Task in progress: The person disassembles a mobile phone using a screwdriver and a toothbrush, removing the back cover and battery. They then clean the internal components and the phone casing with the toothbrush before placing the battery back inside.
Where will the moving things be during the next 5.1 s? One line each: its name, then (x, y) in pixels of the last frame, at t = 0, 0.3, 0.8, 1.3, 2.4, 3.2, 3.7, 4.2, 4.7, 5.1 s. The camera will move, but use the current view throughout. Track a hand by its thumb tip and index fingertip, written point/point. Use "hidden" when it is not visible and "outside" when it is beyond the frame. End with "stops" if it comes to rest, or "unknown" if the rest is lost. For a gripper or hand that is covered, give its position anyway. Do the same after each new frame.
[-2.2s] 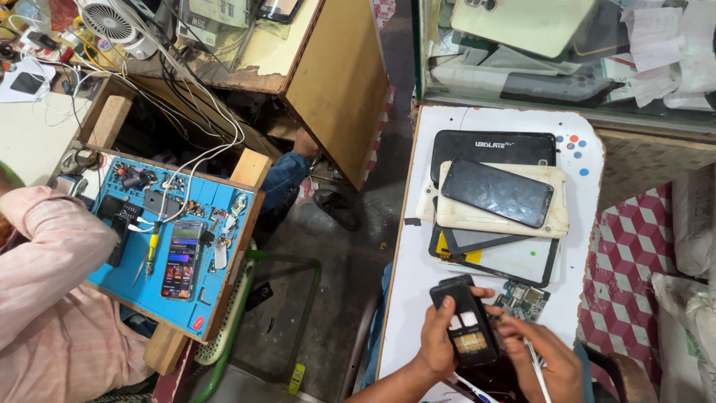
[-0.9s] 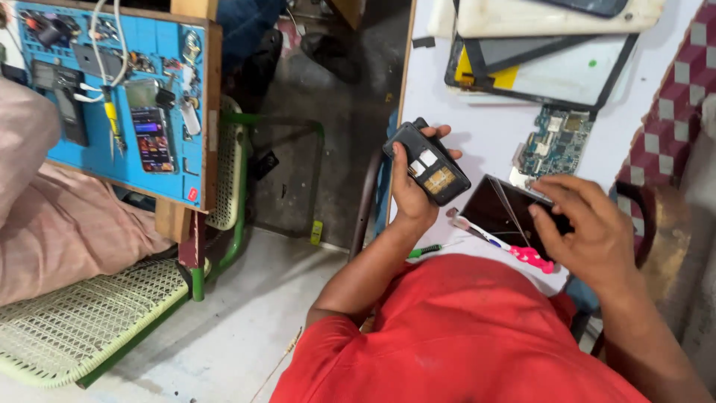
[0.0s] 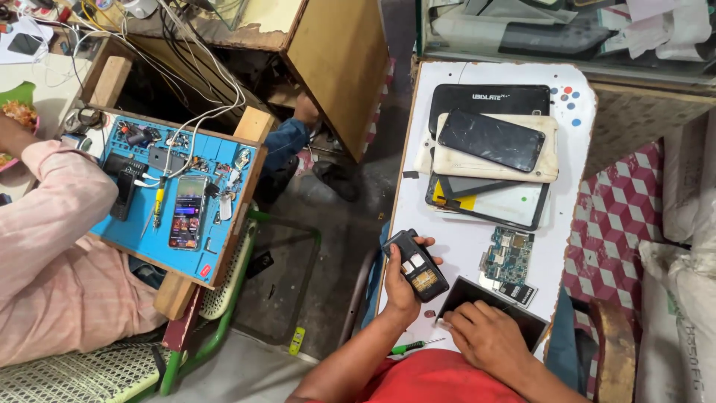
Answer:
black keypad phone: (416, 266) (418, 268) (478, 277) (481, 294) (454, 269) (462, 275) (473, 301) (450, 270) (464, 272) (474, 283)
black phone back cover: (412, 234) (413, 235) (498, 258) hidden (457, 231) (465, 239) (466, 270) hidden hidden hidden
pink and blue toothbrush: (445, 324) (462, 311) (520, 267) (530, 283) (498, 288) (496, 292) (495, 325) (496, 286) (472, 292) (500, 269)
left hand: (391, 244)/(421, 241) (394, 245)/(425, 244) (451, 234)/(505, 252) (460, 247)/(509, 272) (409, 251)/(464, 247) (425, 251)/(470, 258) (452, 283)/(481, 291) (404, 255)/(458, 249) (417, 250)/(485, 257) (436, 258)/(499, 262)
right hand: (452, 329)/(448, 316) (470, 315)/(460, 296) (525, 271)/(516, 251) (517, 287)/(496, 273) (501, 299)/(478, 283) (496, 300)/(484, 283) (497, 331)/(484, 312) (496, 292)/(484, 283) (496, 292)/(478, 283) (500, 279)/(485, 274)

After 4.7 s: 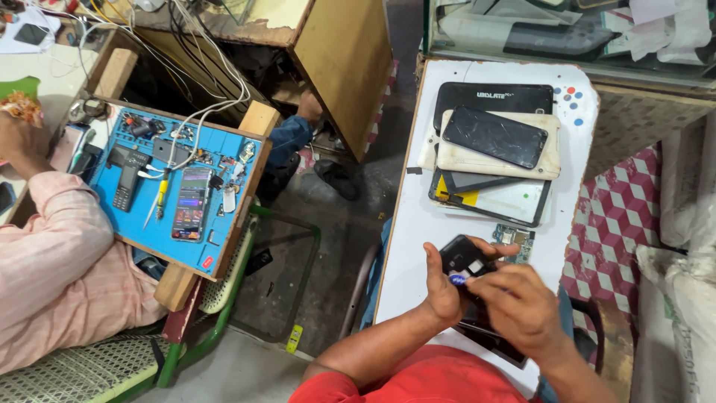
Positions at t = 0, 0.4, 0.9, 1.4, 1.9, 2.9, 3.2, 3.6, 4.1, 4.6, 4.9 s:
black keypad phone: (465, 266) (475, 279) (479, 291) (480, 281) (470, 278) (457, 294) (446, 317) (421, 354) (419, 354) (420, 357) (425, 364)
pink and blue toothbrush: (475, 284) (503, 261) (505, 260) (482, 293) (480, 298) (487, 288) (489, 326) (454, 367) (455, 349) (470, 340) (467, 333)
left hand: (419, 244)/(487, 252) (438, 253)/(499, 259) (453, 269)/(501, 276) (459, 262)/(505, 269) (441, 266)/(487, 245) (415, 270)/(477, 256) (408, 284)/(447, 293) (428, 350)/(429, 323) (422, 351)/(422, 323) (418, 360)/(420, 326) (417, 379)/(437, 335)
right hand: (498, 287)/(480, 278) (502, 273)/(488, 268) (517, 272)/(502, 262) (499, 293)/(486, 287) (485, 294)/(485, 286) (481, 296)/(479, 291) (488, 328)/(481, 323) (465, 371)/(458, 367) (467, 353)/(459, 351) (465, 349)/(459, 345) (462, 345)/(459, 341)

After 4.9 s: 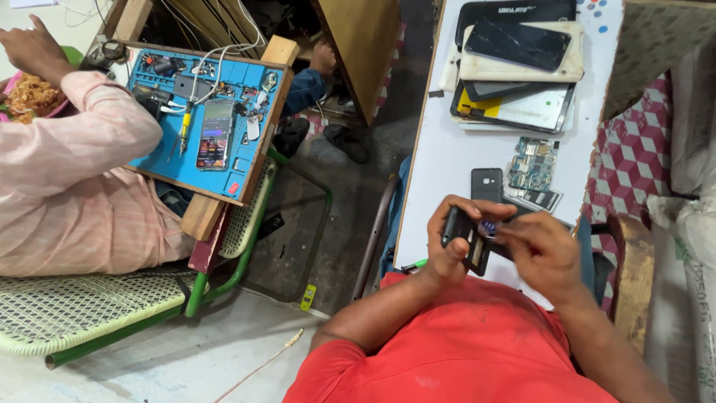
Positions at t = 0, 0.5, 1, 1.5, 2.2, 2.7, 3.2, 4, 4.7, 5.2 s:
black keypad phone: (465, 240) (468, 247) (469, 239) (476, 241) (481, 272) (489, 273) (495, 277) (484, 261) (482, 236) (483, 233)
pink and blue toothbrush: (503, 233) (486, 264) (485, 241) (491, 227) (514, 237) (538, 246) (533, 255) (495, 278) (507, 252) (501, 260)
left hand: (460, 246)/(475, 217) (440, 244)/(491, 208) (432, 214)/(493, 182) (436, 217)/(510, 196) (471, 212)/(521, 242) (484, 224)/(530, 237) (503, 232)/(531, 227) (492, 226)/(512, 221) (450, 207)/(475, 183) (453, 223)/(473, 189)
right hand: (498, 248)/(495, 240) (487, 260)/(482, 255) (487, 239)/(491, 233) (493, 234)/(491, 232) (519, 247)/(514, 236) (540, 253)/(536, 238) (535, 263)/(529, 254) (515, 283)/(504, 275) (508, 262)/(506, 253) (504, 256)/(505, 250)

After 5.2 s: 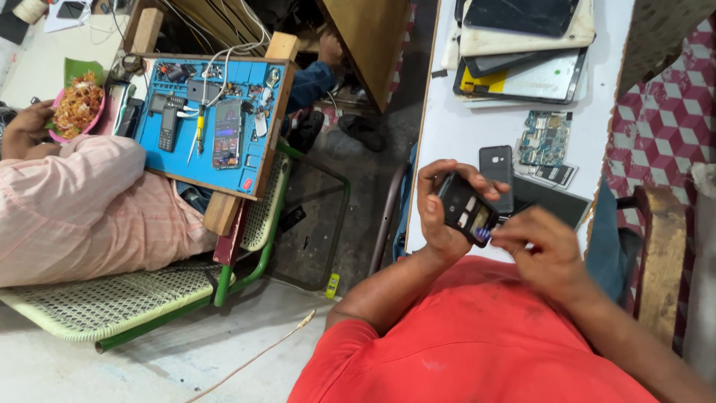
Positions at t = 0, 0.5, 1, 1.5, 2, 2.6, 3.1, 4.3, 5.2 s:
black keypad phone: (467, 210) (468, 211) (486, 230) (507, 248) (524, 216) (470, 190) (417, 193) (440, 193) (408, 178)
pink and blue toothbrush: (498, 237) (506, 224) (530, 215) (552, 232) (555, 202) (561, 192) (555, 182) stops
metal tweezers: (513, 218) (513, 218) (513, 218) (513, 218) (513, 218) (513, 218) (489, 214) (527, 224) (536, 254)
left hand: (434, 204)/(454, 167) (451, 218)/(456, 172) (470, 253)/(507, 210) (496, 234)/(539, 236) (499, 210)/(537, 185) (452, 188)/(456, 155) (418, 211)/(412, 180) (444, 216)/(438, 185) (393, 175)/(375, 143)
right hand: (499, 233)/(498, 227) (504, 227)/(511, 220) (529, 207)/(531, 180) (553, 232)/(550, 216) (544, 200)/(545, 191) (550, 195)/(549, 182) (501, 225)/(502, 216) (537, 225)/(535, 207) (526, 267)/(516, 269)

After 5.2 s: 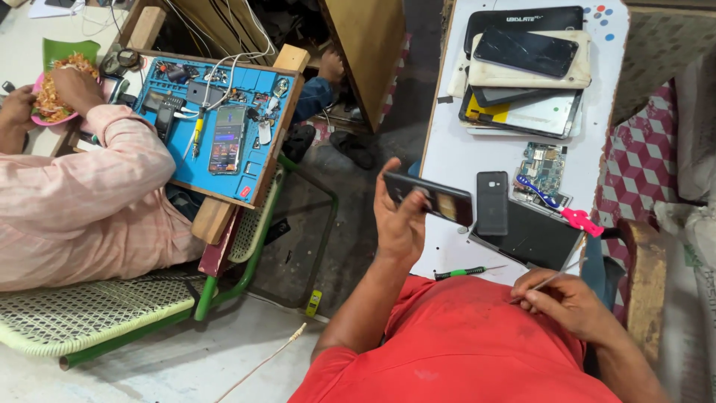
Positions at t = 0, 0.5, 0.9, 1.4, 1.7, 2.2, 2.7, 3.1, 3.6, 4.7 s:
black keypad phone: (430, 198) (470, 224) (499, 220) (483, 225) (479, 219) (503, 218) (485, 218) (475, 217) (483, 216) (474, 212)
metal tweezers: (548, 281) (586, 309) (611, 286) (590, 305) (582, 302) (585, 285) (569, 275) (579, 291) (570, 276) (550, 298)
left hand: (419, 194)/(397, 162) (463, 188)/(458, 173) (469, 187)/(473, 148) (488, 191)/(474, 181) (484, 192)/(469, 177) (485, 190)/(483, 169) (467, 200)/(454, 174) (471, 192)/(452, 170) (487, 193)/(473, 171) (450, 190)/(449, 178)
right hand: (530, 294)/(520, 295) (550, 313)/(537, 309) (593, 287)/(590, 277) (547, 285)/(550, 274) (534, 272)/(541, 266) (551, 251)/(557, 246) (537, 244)/(547, 232) (533, 265)/(552, 248) (535, 269)/(537, 257) (514, 256)/(517, 255)

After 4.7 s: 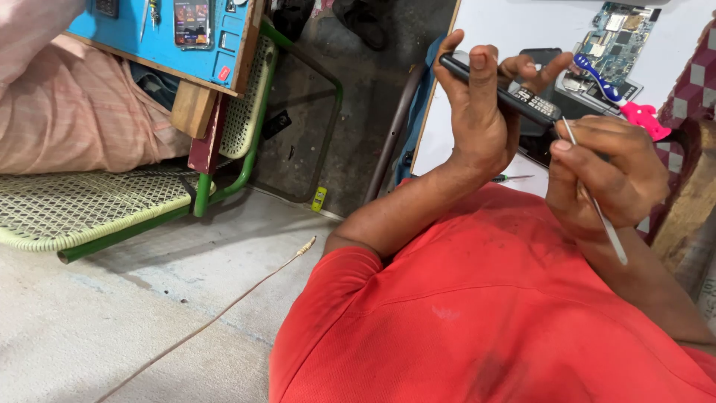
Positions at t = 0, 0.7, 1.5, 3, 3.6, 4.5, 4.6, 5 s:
black keypad phone: (502, 92) (506, 87) (507, 80) (511, 90) (499, 85) (556, 136) (542, 131) (495, 112)
metal tweezers: (593, 193) (640, 144) (643, 163) (639, 130) (648, 166) (608, 176) (605, 184) (619, 176)
left hand: (474, 60)/(473, 47) (492, 57)/(474, 25) (481, 42)/(487, 15) (498, 66)/(479, 38) (467, 83)/(455, 38) (530, 116)/(511, 86) unknown
right hand: (549, 145)/(554, 143) (555, 128)/(567, 117) (586, 141)/(595, 139) (584, 133)/(585, 120) (592, 146)/(610, 139) (612, 203)/(602, 207) (606, 213)/(603, 211) (579, 160)/(587, 166)

